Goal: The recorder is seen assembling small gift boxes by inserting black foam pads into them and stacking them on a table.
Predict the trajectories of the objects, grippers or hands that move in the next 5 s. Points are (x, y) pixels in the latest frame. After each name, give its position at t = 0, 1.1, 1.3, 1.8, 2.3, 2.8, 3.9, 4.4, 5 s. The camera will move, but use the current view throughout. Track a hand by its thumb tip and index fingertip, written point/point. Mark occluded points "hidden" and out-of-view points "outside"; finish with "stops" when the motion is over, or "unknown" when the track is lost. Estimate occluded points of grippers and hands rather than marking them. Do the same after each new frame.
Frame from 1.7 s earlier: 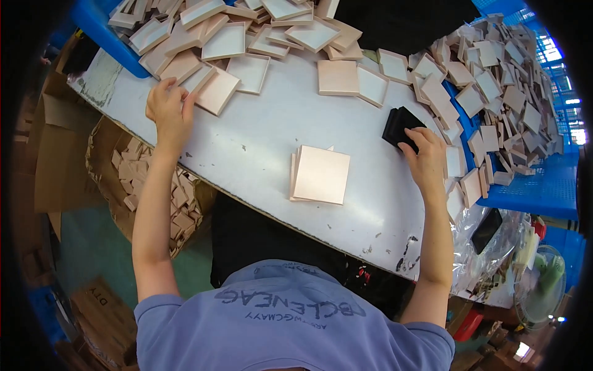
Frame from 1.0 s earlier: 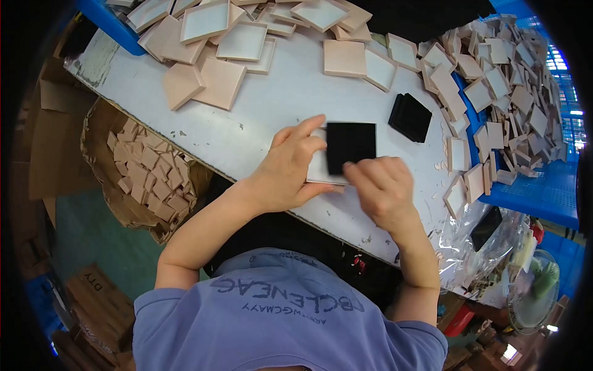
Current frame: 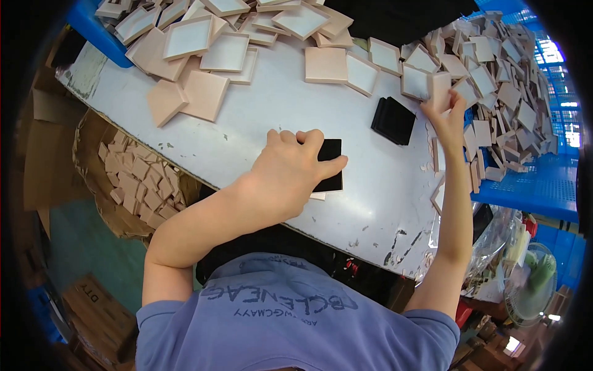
stack of pink gift boxes: (317, 195) (317, 195) (317, 195) (317, 195) (317, 195) (317, 195) (317, 195) (317, 195) (302, 193)
pink box lid: (439, 93) (318, 153) (318, 155) (313, 157) hidden hidden hidden hidden (312, 168)
pink box base: (167, 102) (167, 102) (167, 102) (168, 95) (319, 163) (327, 165) (321, 163) (319, 174) (313, 168)
black foam pad: (395, 121) (395, 121) (395, 121) (395, 116) (452, 120) (328, 159) (317, 157) (305, 181) hidden
pink box lid: hidden hidden hidden hidden hidden hidden (404, 175) (326, 149) (317, 158)
left hand: (305, 193)/(339, 160) (306, 193)/(318, 134) (289, 180)/(289, 116) (176, 115)/(159, 71) (310, 194)/(312, 127) (316, 198)/(333, 129) (305, 188)/(327, 170) (309, 189)/(312, 120) (290, 190)/(315, 142)
right hand: (422, 111)/(447, 93) (321, 199)/(310, 162) (321, 202)/(315, 156) (396, 131)/(399, 122) (451, 140)/(451, 135) (335, 189)/(327, 177) (398, 192)/(419, 169) (322, 187)/(331, 133) (320, 193)/(323, 148)

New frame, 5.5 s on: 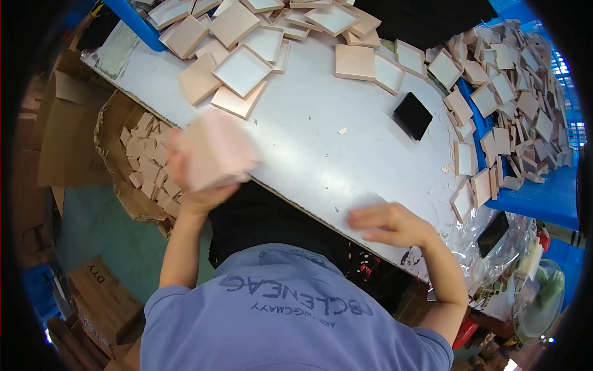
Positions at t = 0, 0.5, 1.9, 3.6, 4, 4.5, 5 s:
pink box base: (243, 70) (245, 70) (345, 153) (336, 167) (340, 165) (352, 167) (352, 167)
black foam pad: (412, 116) (413, 113) (348, 147) hidden hidden hidden hidden
pink box lid: (465, 159) (465, 159) (465, 159) (340, 162) stops
pink box base: (239, 98) (239, 98) (239, 98) (239, 98) (231, 92) (275, 102) (335, 170)
black foam pad: hidden hidden (415, 114) (415, 114) (415, 114) (416, 110) (446, 121)
left hand: (236, 172)/(181, 151) (252, 109)/(230, 74) (338, 181)/(336, 110) (330, 188)/(340, 139) (278, 117)/(267, 76) (276, 108)/(277, 66) (326, 165)/(334, 124)
right hand: (367, 233)/(355, 219) (408, 126)/(413, 117) (352, 176)/(350, 167) (334, 197)/(341, 149) (332, 199)/(333, 155) (409, 122)/(411, 116) (446, 133)/(446, 131)

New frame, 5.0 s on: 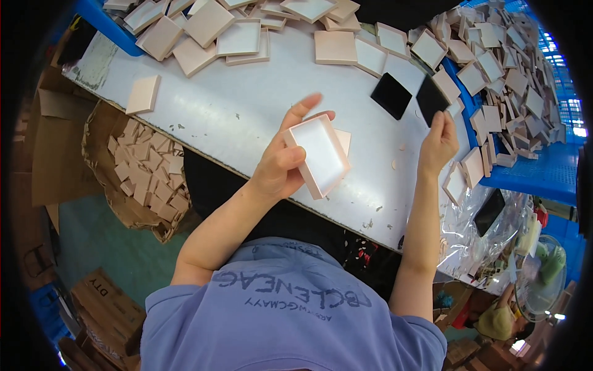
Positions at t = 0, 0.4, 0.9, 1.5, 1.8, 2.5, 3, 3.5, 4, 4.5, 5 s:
pink box base: (318, 156) (336, 149) (332, 151) (322, 152) (320, 152) (318, 157) (319, 152) stops
black foam pad: (432, 100) (344, 144) (330, 149) (321, 152) (321, 152) hidden hidden hidden hidden hidden hidden
pink box lid: (455, 184) (455, 184) (450, 179) (385, 154) (378, 149) (319, 153) stops
pink box base: (143, 95) (143, 95) (143, 95) (143, 95) (143, 95) (143, 95) (147, 91) (336, 144) (338, 149) (332, 152) (331, 150)
black foam pad: (391, 96) (391, 96) (391, 96) (391, 96) (391, 96) (391, 96) (386, 94) (391, 95) (338, 148) (332, 151) (328, 148)
pink box lid: (473, 167) (473, 167) (473, 167) (473, 167) (473, 167) (473, 167) (473, 167) (473, 167) (473, 167) (462, 160) (364, 144)
left hand: (309, 152)/(315, 111) (324, 176)/(324, 121) (312, 176)/(333, 142) (308, 179)/(325, 169) (307, 180)/(324, 150) (316, 184)/(326, 126) (160, 91)/(140, 76) (326, 175)/(320, 134) (329, 180)/(322, 111) (319, 182)/(336, 140) (316, 178)/(331, 138)
right hand: (434, 113)/(433, 111) (357, 170)/(350, 164) (432, 170)/(441, 169) (413, 147)/(411, 144) (362, 169)/(388, 134) (320, 185)/(317, 142) (380, 109)/(393, 90) (403, 106)/(402, 105) (352, 179)/(350, 169) (450, 158)/(468, 157) (365, 168)/(380, 126)

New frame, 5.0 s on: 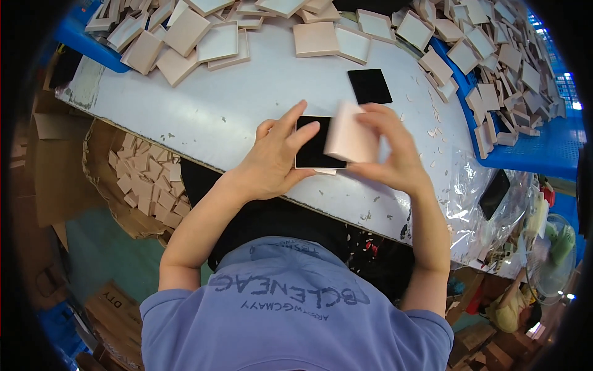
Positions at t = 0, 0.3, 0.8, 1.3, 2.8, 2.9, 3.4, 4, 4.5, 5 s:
pink box lid: (352, 134) (318, 141) stops
pink box base: (218, 42) (218, 42) (218, 42) (280, 77) (327, 142) (329, 141) (326, 139) (324, 141) stops
black foam pad: (370, 86) (370, 86) (370, 86) (371, 84) (328, 141) (329, 140) (327, 138) (325, 140) hidden hidden
pink box lid: hidden (434, 65) (434, 65) (434, 65) (432, 74) (434, 77) (440, 76) (427, 67) (323, 139) (324, 140)
left hand: (309, 174)/(319, 131) (310, 173)/(320, 119) (264, 111)/(255, 62) (267, 108)/(259, 105) (318, 173)/(336, 155) (319, 172)/(336, 155) (315, 169)/(329, 136) (317, 173)/(328, 135) (317, 173)/(328, 120) (290, 146)/(288, 97)
right hand: (358, 160)/(369, 115) (323, 176)/(312, 140) (340, 151)/(339, 110) (380, 101)/(377, 92) (429, 88)/(442, 77) (430, 90)/(444, 77) (430, 81)/(448, 81) (414, 87)/(433, 67) (328, 179)/(312, 144) (346, 148)/(350, 96)

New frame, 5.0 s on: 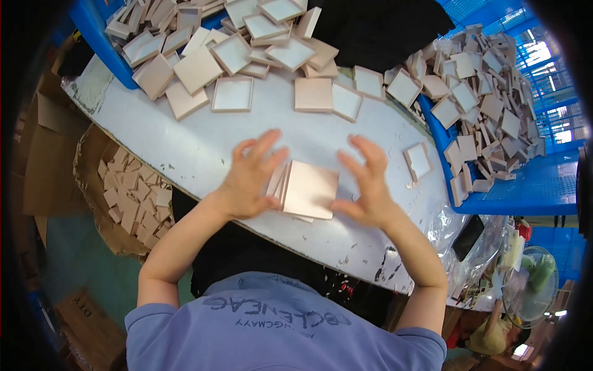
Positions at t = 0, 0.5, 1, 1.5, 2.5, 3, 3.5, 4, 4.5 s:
pink box base: (233, 95) (243, 102) (242, 103) (267, 108) (319, 188) (318, 195) (319, 195) (311, 190) (310, 189)
stack of black foam pads: hidden hidden (440, 14) (386, 126) stops
pink box lid: (417, 161) (417, 161) (417, 161) (417, 161) (417, 161) (418, 163) (344, 159) (311, 185) (311, 186)
left hand: (279, 193)/(282, 147) (231, 125)/(226, 117) (230, 127)/(225, 118) (249, 139)/(242, 134) (301, 221)/(306, 159) (306, 224)/(322, 183) (303, 219)/(318, 192) (302, 221)/(315, 161) (287, 221)/(309, 184)
right hand: (329, 199)/(337, 153) (422, 11)/(453, 4) (432, 21)/(438, 5) (381, 141)/(390, 117) (318, 222)/(311, 207) (417, 175)/(421, 175) (360, 139)/(352, 151) (304, 205)/(317, 159) (300, 212)/(316, 160)

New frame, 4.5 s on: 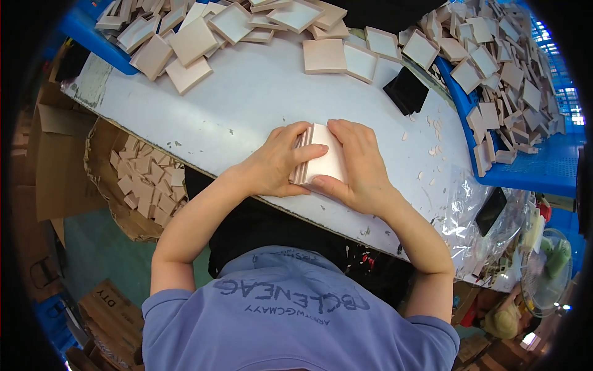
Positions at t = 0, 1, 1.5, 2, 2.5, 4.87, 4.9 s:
pink box base: (324, 56) (272, 100) (291, 135) (323, 162) (322, 158) (316, 159) (316, 159)
black foam pad: (406, 90) (406, 90) (404, 89) (330, 152) (322, 157) hidden hidden
pink box lid: (383, 44) (383, 44) (383, 44) (383, 44) (380, 38) (316, 156) (316, 156)
pink box base: (360, 62) (306, 89) (297, 97) (297, 97) (297, 97) (303, 90) (304, 94)
left hand: (304, 191)/(325, 150) (278, 135)/(265, 86) (308, 158)/(291, 102) (320, 189)/(309, 124) (326, 185)/(333, 146) (291, 112)/(286, 98) (292, 114)/(285, 101)
right hand: (317, 180)/(331, 124) (311, 129)/(306, 88) (406, 94)/(410, 91) (338, 182)/(334, 174) (359, 61)/(359, 55) (404, 92)/(404, 90) (405, 92)/(404, 90)

